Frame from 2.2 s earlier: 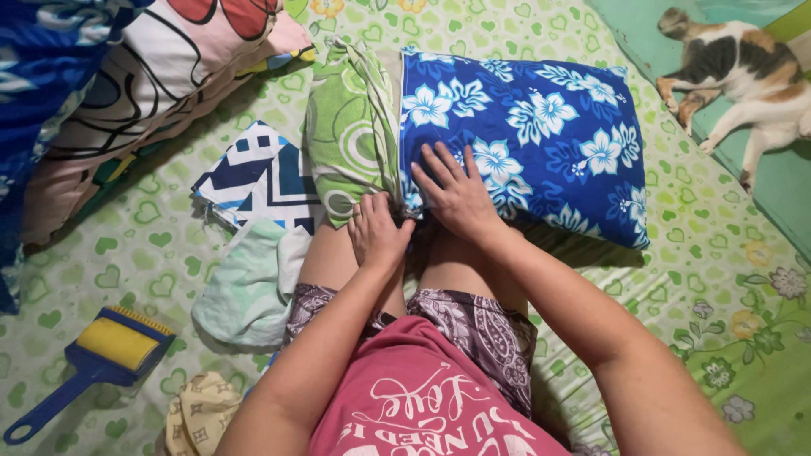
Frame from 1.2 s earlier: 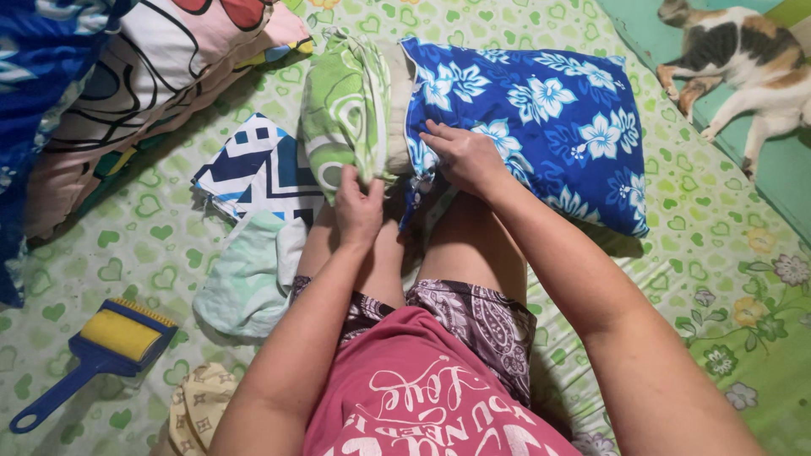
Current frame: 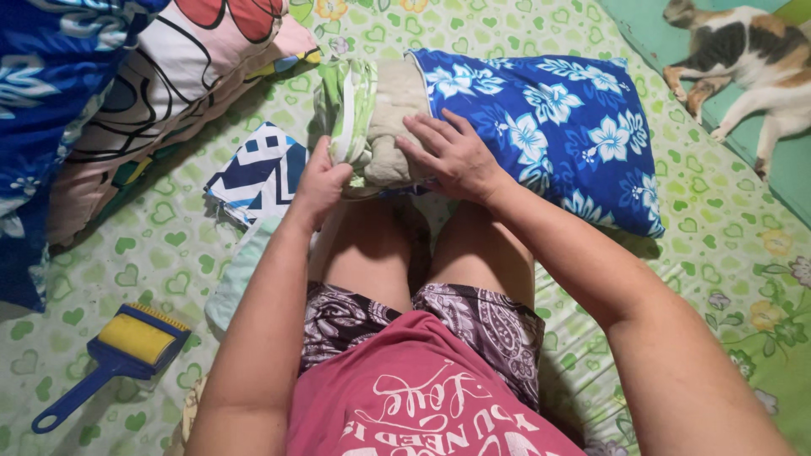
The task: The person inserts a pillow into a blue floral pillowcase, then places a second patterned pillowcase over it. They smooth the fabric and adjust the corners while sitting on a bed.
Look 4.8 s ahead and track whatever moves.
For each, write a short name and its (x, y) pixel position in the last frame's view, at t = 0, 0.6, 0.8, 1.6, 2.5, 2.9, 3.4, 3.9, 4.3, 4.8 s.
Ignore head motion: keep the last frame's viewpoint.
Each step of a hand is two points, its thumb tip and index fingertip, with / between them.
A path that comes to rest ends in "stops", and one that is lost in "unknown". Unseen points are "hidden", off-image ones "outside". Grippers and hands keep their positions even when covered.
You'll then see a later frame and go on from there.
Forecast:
blue floral pillowcase: (542, 137) (542, 135) (548, 129) (577, 121) (541, 141) (530, 147) (555, 149) (629, 130) (635, 139) (601, 152)
beige pillow: (398, 120) (377, 109) (382, 102) (401, 75) (386, 115) (377, 129) (402, 148) (499, 183) (495, 171) (454, 190)
green patterned pillowcase: (345, 117) (280, 127) (312, 78) stops
left hand: (351, 170)/(354, 148) (294, 171)/(270, 156) (389, 177)/(384, 148) (407, 148)/(391, 144) (384, 186)/(379, 176) (376, 194)/(364, 184) (414, 205)/(404, 203) (559, 277)/(534, 254) (561, 275)/(537, 251) (526, 282)/(516, 273)
right hand: (430, 179)/(399, 142) (428, 151)/(407, 129) (441, 148)/(421, 117) (484, 117)/(473, 79) (420, 187)/(391, 167) (425, 217)/(402, 213) (422, 236)/(458, 233) (523, 127)/(526, 107) (510, 110)/(518, 104) (466, 154)/(474, 154)

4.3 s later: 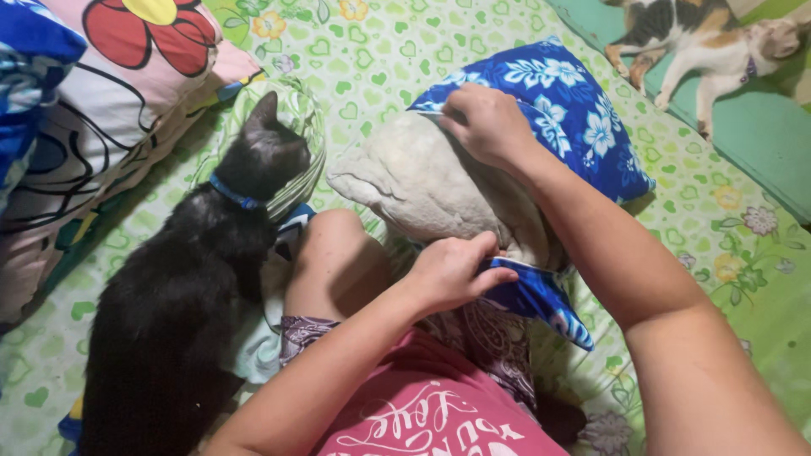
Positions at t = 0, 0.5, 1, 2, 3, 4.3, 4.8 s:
blue floral pillowcase: (564, 133) (534, 151) (549, 140) (517, 147) (488, 162) (484, 181) (482, 183)
beige pillow: (437, 184) (399, 209) (462, 227) (440, 243) (439, 256) (393, 240) (389, 226)
left hand: (515, 279)/(491, 257) (482, 291)/(474, 282) (425, 206)/(410, 163) (390, 216)/(392, 203) (356, 236)/(343, 218) (379, 280)/(367, 263) (376, 275)/(388, 268)
right hand: (442, 119)/(450, 113) (407, 170)/(415, 169) (435, 125)/(439, 123) (372, 211)/(369, 154) (396, 203)/(374, 190) (438, 315)/(433, 288) (407, 325)/(408, 282)

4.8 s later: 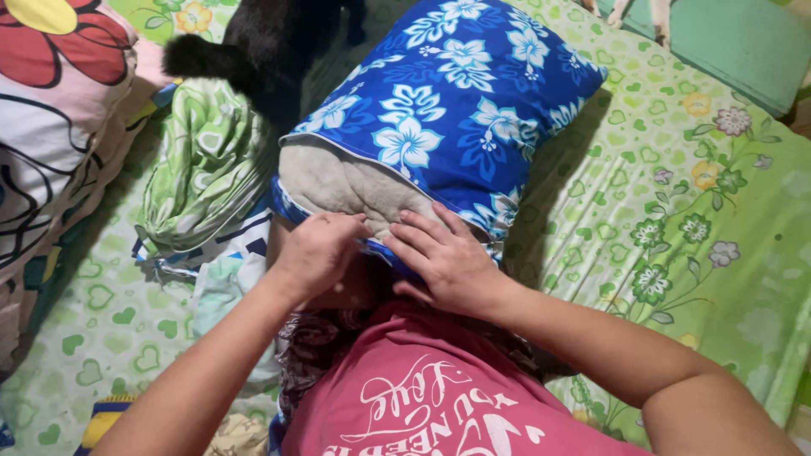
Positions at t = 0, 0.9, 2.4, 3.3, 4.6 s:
blue floral pillowcase: (437, 124) (490, 99) (414, 100) (387, 111) (380, 52)
beige pillow: (355, 190) (384, 142) (249, 109) (241, 132) outside
left hand: (355, 243)/(365, 233) (488, 165)/(486, 148) (250, 153)/(229, 124) (333, 237)/(325, 239) (318, 81)/(314, 88)
right hand: (395, 282)/(386, 241) (520, 169)/(535, 149) (338, 226)/(315, 203) (333, 220)/(326, 216) (302, 39)/(294, 29)

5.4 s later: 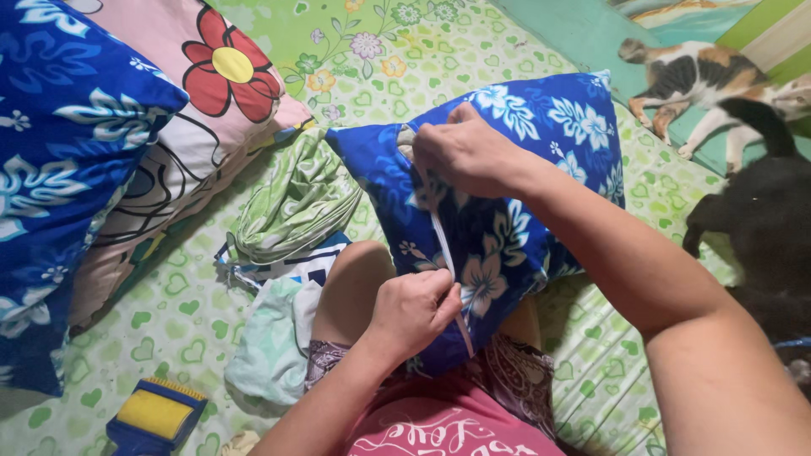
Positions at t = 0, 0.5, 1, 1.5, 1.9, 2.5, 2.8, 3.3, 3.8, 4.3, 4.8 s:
blue floral pillowcase: (488, 209) (478, 192) (476, 198) (490, 185) (468, 188) (509, 96) (505, 129) (526, 88) (526, 88) (526, 88) (510, 126)
left hand: (462, 289)/(444, 298) (435, 245)/(424, 254) (428, 194)/(396, 163) (434, 188)/(419, 158) (359, 199)/(328, 197) (393, 92)/(364, 73) (410, 141)/(375, 135) (467, 94)/(449, 76) (447, 118)/(435, 99) (438, 112)/(425, 92) (394, 229)/(372, 207)
right hand: (425, 159)/(427, 154) (428, 103)/(433, 79) (522, 201)/(540, 171) (557, 145)/(577, 132) (595, 179)/(617, 183) (683, 149)/(680, 146) (638, 167)/(646, 162) (522, 94)/(540, 70) (474, 97)/(486, 71) (587, 104)/(608, 94) (572, 200)/(597, 169)

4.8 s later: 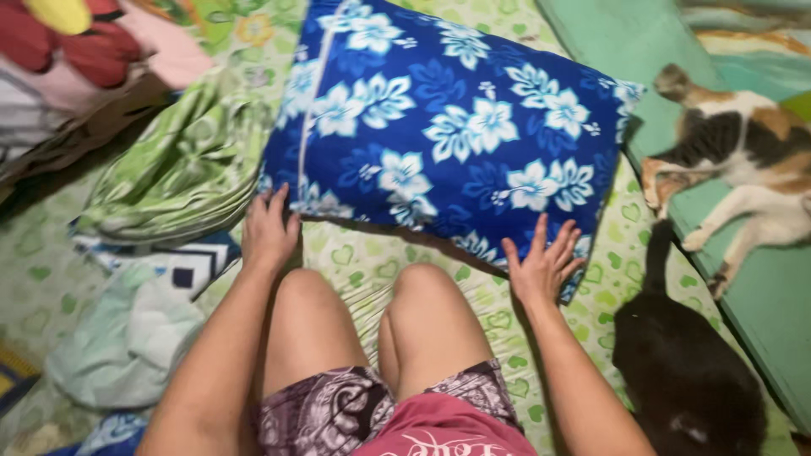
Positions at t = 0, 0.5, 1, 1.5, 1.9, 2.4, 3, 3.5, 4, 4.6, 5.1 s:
blue floral pillowcase: (450, 137) (423, 121) stops
green patterned pillowcase: (184, 165) (203, 185) (124, 349) outside outside stops
blue and white geometric pillowcase: (171, 260) (171, 260) (171, 260) (171, 260) (145, 206) (310, 224) (390, 311) (392, 323) (385, 315) (374, 331) (376, 340)
left hand: (295, 217)/(276, 185) (253, 252)/(235, 244) outside (112, 417)/(74, 415) (167, 315)/(129, 304) (232, 281)/(211, 232) (334, 312)/(335, 311) (345, 326)/(352, 317) (359, 358)/(355, 334) (288, 325)/(289, 296) (304, 336)/(283, 311)
right hand: (505, 242)/(545, 215) (348, 284)/(365, 220) (139, 357)/(126, 313) (178, 306)/(162, 283) (187, 242)/(175, 228) (286, 213)/(282, 180) (402, 242)/(403, 212) (387, 291)/(384, 282) (418, 276)/(412, 274) (374, 331)/(375, 305) (344, 330)/(346, 324)

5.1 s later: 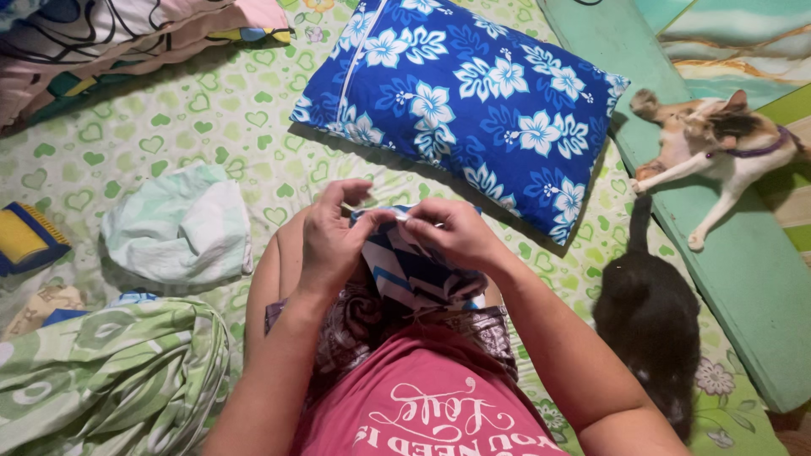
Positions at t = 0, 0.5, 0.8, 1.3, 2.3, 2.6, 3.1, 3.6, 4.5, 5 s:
blue floral pillowcase: (463, 101) (463, 101) (463, 101) (463, 101) (478, 94) (486, 150) (487, 188) (470, 187) (475, 158) (470, 133)
blue and white geometric pillowcase: (418, 260) (411, 238) (371, 237) (367, 231) (219, 168) (237, 174) (222, 178) (226, 162) (303, 109) (274, 119)
left hand: (384, 211)/(369, 190) (382, 203)/(384, 202) (285, 162)/(282, 152) (295, 221)/(293, 201) (287, 71)/(265, 64) (283, 61)/(264, 75) (273, 75)/(275, 97) (353, 85)/(346, 100) (272, 203)/(257, 195) (256, 175)/(246, 165)
right hand: (408, 224)/(407, 224) (432, 193)/(424, 199) (431, 197)/(431, 185) (428, 185)/(412, 174) (416, 124)/(401, 91) (484, 181)/(459, 167) (370, 102)/(377, 79) (369, 121)/(361, 104) (408, 33)/(409, 24) (377, 218)/(347, 182)

